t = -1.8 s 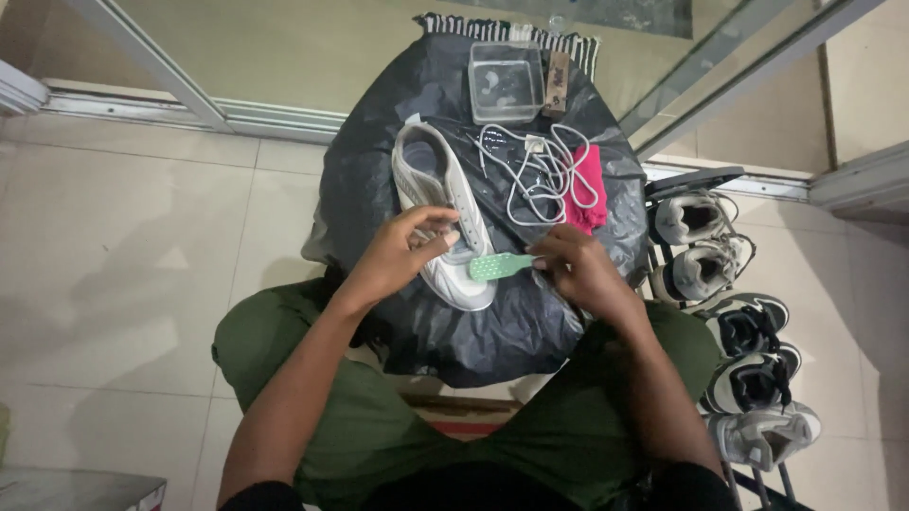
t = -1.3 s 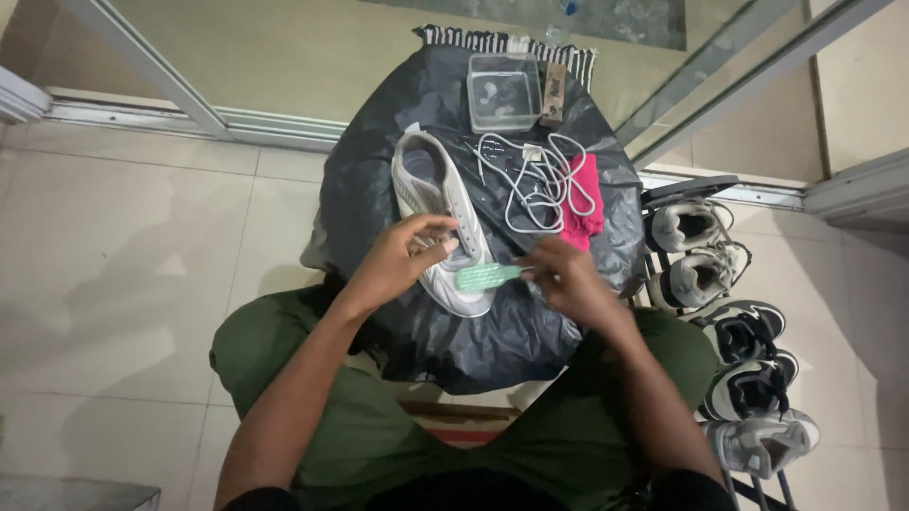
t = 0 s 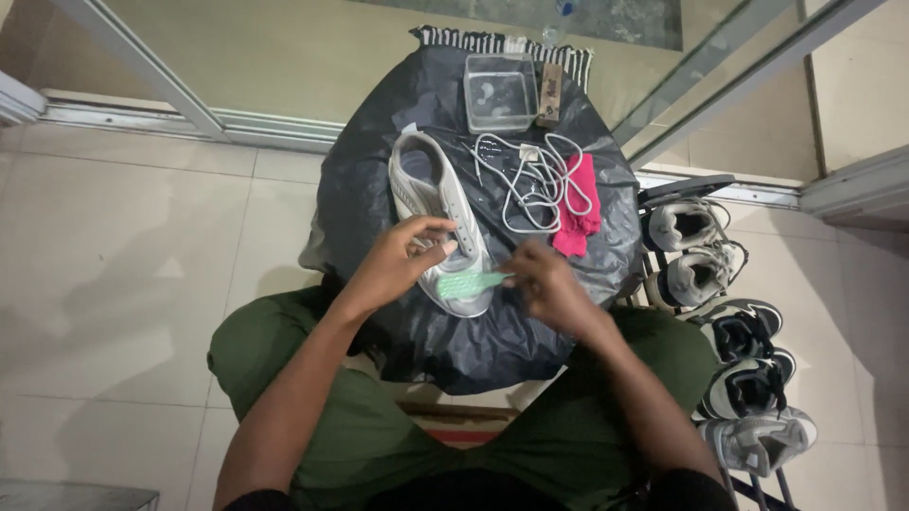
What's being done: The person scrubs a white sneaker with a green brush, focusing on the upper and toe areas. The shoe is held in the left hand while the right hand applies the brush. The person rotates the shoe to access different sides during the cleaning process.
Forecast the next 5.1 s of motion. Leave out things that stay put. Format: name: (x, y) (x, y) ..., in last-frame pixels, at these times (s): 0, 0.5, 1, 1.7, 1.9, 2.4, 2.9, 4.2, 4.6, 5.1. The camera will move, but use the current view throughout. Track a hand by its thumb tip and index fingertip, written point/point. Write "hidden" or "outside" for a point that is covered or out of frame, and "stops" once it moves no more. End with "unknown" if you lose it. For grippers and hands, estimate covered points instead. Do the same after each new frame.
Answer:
green scrub brush: (481, 282) (474, 285) (507, 266) (495, 292) (511, 266) (510, 293) (508, 274) (493, 295) (484, 292) (494, 295)
left hand: (453, 247)/(455, 225) (454, 248)/(456, 227) (452, 247)/(454, 228) (449, 249)/(453, 228) (448, 249)/(455, 231) (444, 260)/(455, 253) (454, 263)/(459, 254) stops
right hand: (501, 281)/(503, 277) (498, 283)/(503, 287) (530, 262)/(531, 265) (515, 288)/(522, 289) (533, 264)/(538, 266) (529, 285)/(534, 287) (530, 273)/(533, 268) (510, 289)/(514, 287) (503, 286)/(508, 286) (513, 283)/(517, 286)

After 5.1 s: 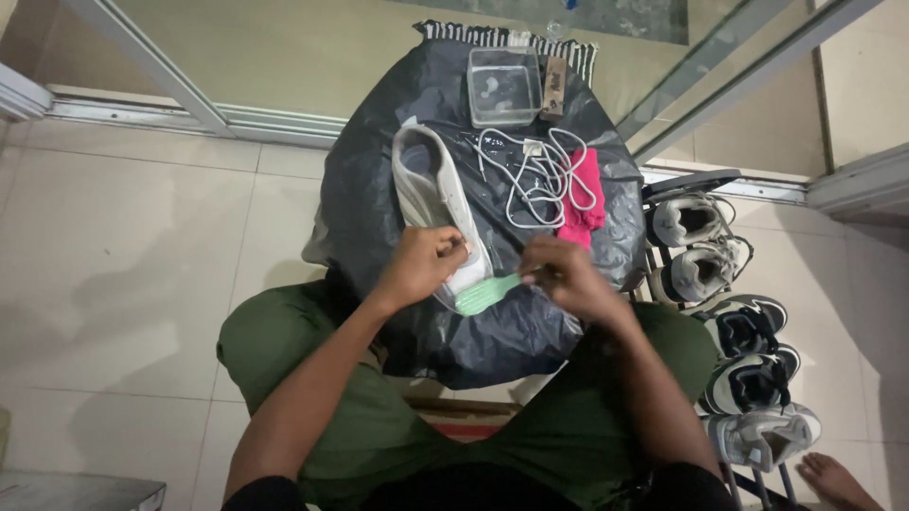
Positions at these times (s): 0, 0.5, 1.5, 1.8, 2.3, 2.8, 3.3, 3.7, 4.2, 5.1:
right hand: (517, 277)/(521, 280) (525, 283)/(532, 288) (528, 288)/(527, 283) (538, 285)/(529, 275) (529, 298)/(512, 282) (511, 290)/(512, 280) (535, 275)/(531, 267) (538, 269)/(531, 264) (522, 277)/(518, 275) (512, 267)/(504, 264)

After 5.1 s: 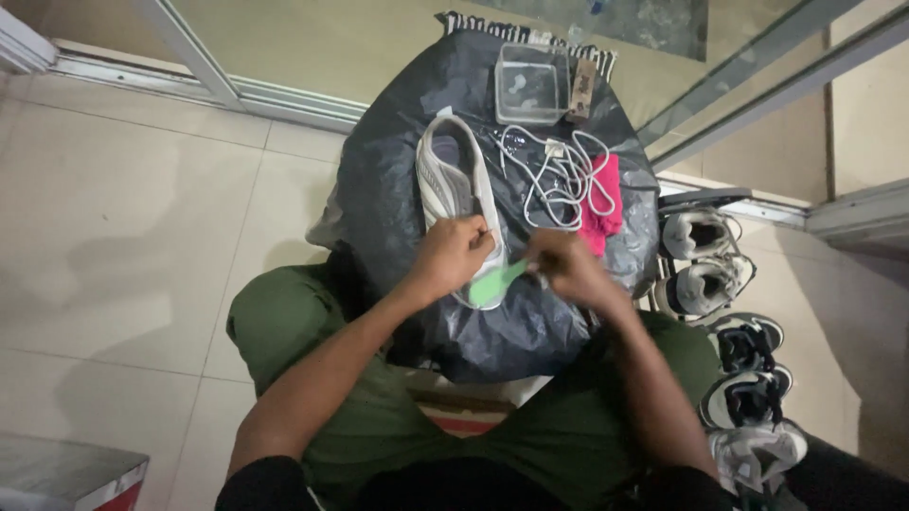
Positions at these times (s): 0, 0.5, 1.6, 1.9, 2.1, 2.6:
green scrub brush: (507, 275) (526, 250) (528, 262) (501, 289) (526, 275) (596, 218)
right hand: (531, 267)/(524, 263) (545, 241)/(549, 239) (544, 258)/(548, 253) (519, 284)/(524, 280) (546, 272)/(548, 267) (620, 232)/(617, 224)

